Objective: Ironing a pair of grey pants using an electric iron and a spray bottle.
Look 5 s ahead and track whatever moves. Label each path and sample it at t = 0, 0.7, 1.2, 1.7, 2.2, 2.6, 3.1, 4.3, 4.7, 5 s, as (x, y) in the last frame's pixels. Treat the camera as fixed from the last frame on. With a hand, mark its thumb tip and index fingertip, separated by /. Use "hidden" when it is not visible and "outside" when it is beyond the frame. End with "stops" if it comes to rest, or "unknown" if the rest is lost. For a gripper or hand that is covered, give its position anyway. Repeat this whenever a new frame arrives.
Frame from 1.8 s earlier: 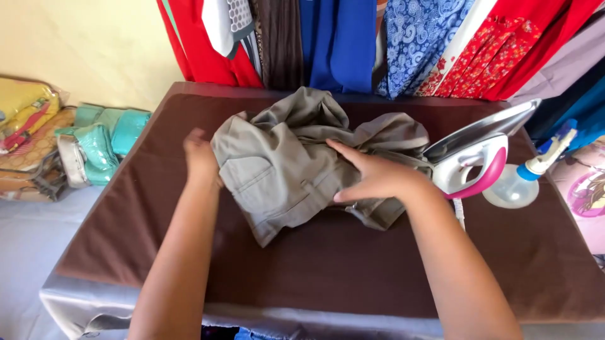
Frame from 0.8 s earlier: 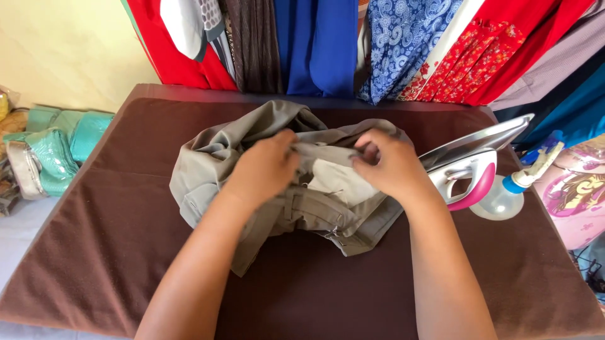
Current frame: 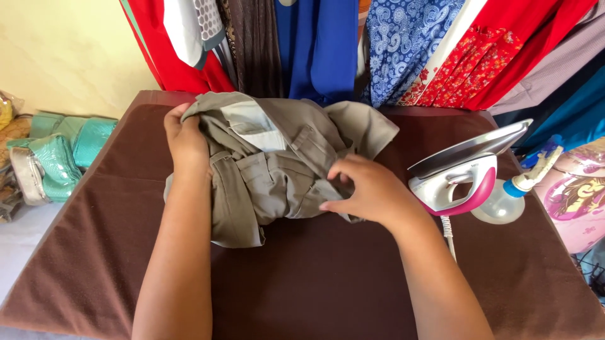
grey pants: (279, 165) (271, 168) (273, 173) (272, 173) (272, 174) (273, 173) (285, 166) (285, 205) (286, 205) (294, 210)
left hand: (189, 114)/(183, 104) (311, 181)/(314, 173) (313, 187)/(316, 177) (311, 190)/(319, 183) (306, 192)/(313, 189) (316, 199)/(318, 184) (283, 187)/(289, 166) (200, 200)/(228, 180) (254, 228)/(267, 194) (283, 221)/(289, 197)
right hand: (324, 207)/(332, 179) (333, 202)/(330, 191) (330, 197)/(322, 191) (322, 199)/(328, 190) (335, 202)/(341, 195) (342, 189)/(337, 181) (357, 195)/(374, 135) (285, 263)/(295, 266) (286, 290)/(280, 291) (336, 165)/(347, 138)

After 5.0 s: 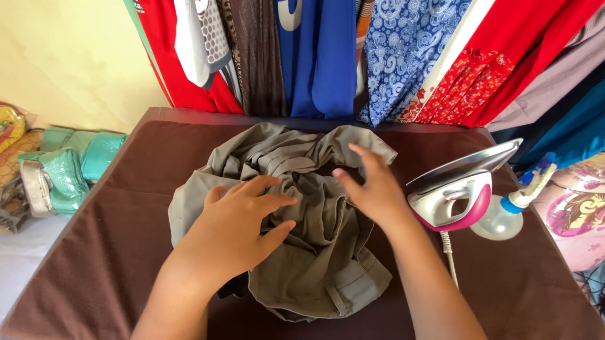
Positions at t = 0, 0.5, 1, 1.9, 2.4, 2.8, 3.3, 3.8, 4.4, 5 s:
grey pants: (298, 217) (292, 227) (292, 229) (304, 224) (299, 223) (287, 221) (276, 236) (225, 240) (242, 241) (240, 230)
left hand: (288, 227)/(293, 205) (256, 197)/(233, 168) (270, 194)/(266, 154) (229, 133)/(241, 135) (305, 223)/(291, 184) (334, 330)/(358, 301) outside/(192, 333) (2, 302)/(21, 276) (140, 239)/(140, 193) (140, 146)/(130, 131)
right hand: (338, 175)/(348, 149) (357, 210)/(369, 223) (343, 212)/(341, 210) (362, 171)/(357, 166) (322, 240)/(332, 168) (338, 214)/(331, 201) (409, 147)/(400, 136) (449, 148)/(442, 132) (347, 204)/(357, 168) (358, 134)/(371, 93)

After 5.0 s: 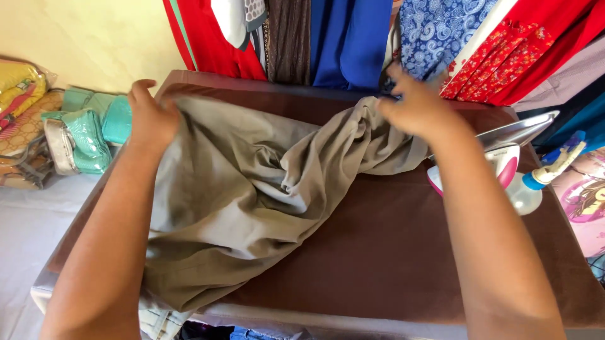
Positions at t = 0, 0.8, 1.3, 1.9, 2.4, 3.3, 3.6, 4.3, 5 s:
grey pants: (260, 194) (246, 192) (241, 187) (234, 190) (229, 201) (244, 213) (242, 214) (269, 235) (266, 234)
pink and white electric iron: (493, 161) (493, 161) (483, 167) (494, 168) (504, 171) stops
left hand: (163, 104)/(153, 88) (237, 285)/(239, 230) (224, 265)/(218, 230) (182, 283)/(184, 252) (302, 248)/(301, 204) (238, 285)/(242, 245) (184, 270)/(186, 245) (204, 300)/(213, 272) (82, 215)/(66, 221)
right hand: (387, 102)/(404, 59) (507, 179)/(538, 166) (477, 184)/(500, 179) (486, 194)/(520, 195) (397, 181)/(385, 156) (439, 183)/(459, 175) (451, 236)/(456, 192) (526, 280)/(552, 248) (580, 259)/(583, 260)

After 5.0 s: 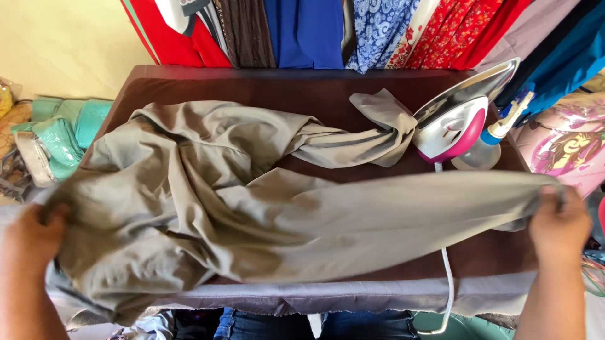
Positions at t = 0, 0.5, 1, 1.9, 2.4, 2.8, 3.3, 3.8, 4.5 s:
grey pants: (241, 203) (242, 197) (242, 193) (281, 180) (319, 185) (326, 191) (356, 195) (325, 183) (347, 188)

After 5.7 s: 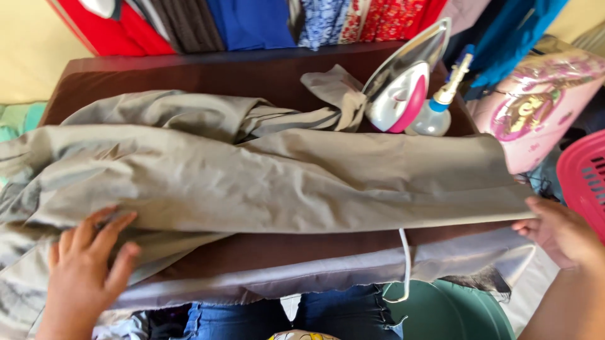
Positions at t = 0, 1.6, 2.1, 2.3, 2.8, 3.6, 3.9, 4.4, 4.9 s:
grey pants: (227, 179) hidden (203, 211) (199, 201) (191, 202) (196, 199) (194, 200) (198, 197) (177, 192)
left hand: (151, 255)/(131, 214) outside (24, 242)/(36, 270) (61, 242)/(61, 248) (54, 232)/(56, 235) outside (0, 284)/outside (17, 214)/outside (54, 202)/(23, 216)

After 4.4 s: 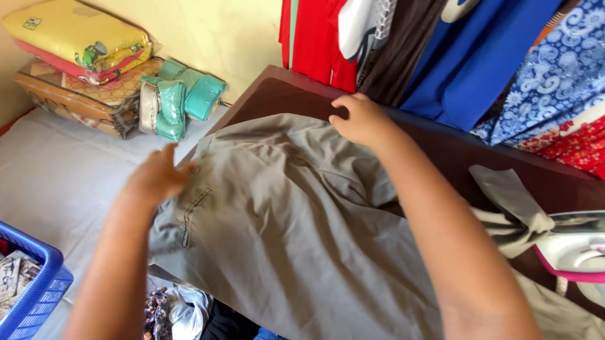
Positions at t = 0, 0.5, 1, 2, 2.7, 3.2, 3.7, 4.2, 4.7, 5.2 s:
grey pants: (317, 227) (300, 211) (292, 203) (303, 194) (305, 195) (305, 184) (314, 189) (317, 190) (308, 178) (312, 188)
left hand: (191, 167)/(176, 148) (214, 170)/(191, 170) (214, 170)/(198, 166) (215, 175)/(198, 168) (193, 211)/(186, 199) (226, 227)/(223, 219) (231, 241)/(227, 238) (208, 232)/(202, 230) (176, 191)/(163, 181) (171, 205)/(168, 210)
right hand: (332, 123)/(335, 110) (276, 102)/(284, 120) (283, 126)/(292, 120) (301, 84)/(307, 76) (283, 104)/(295, 102) (286, 75)/(292, 82) (269, 129)/(292, 126) (326, 99)/(325, 89) (338, 34)/(337, 21) (311, 78)/(307, 66)

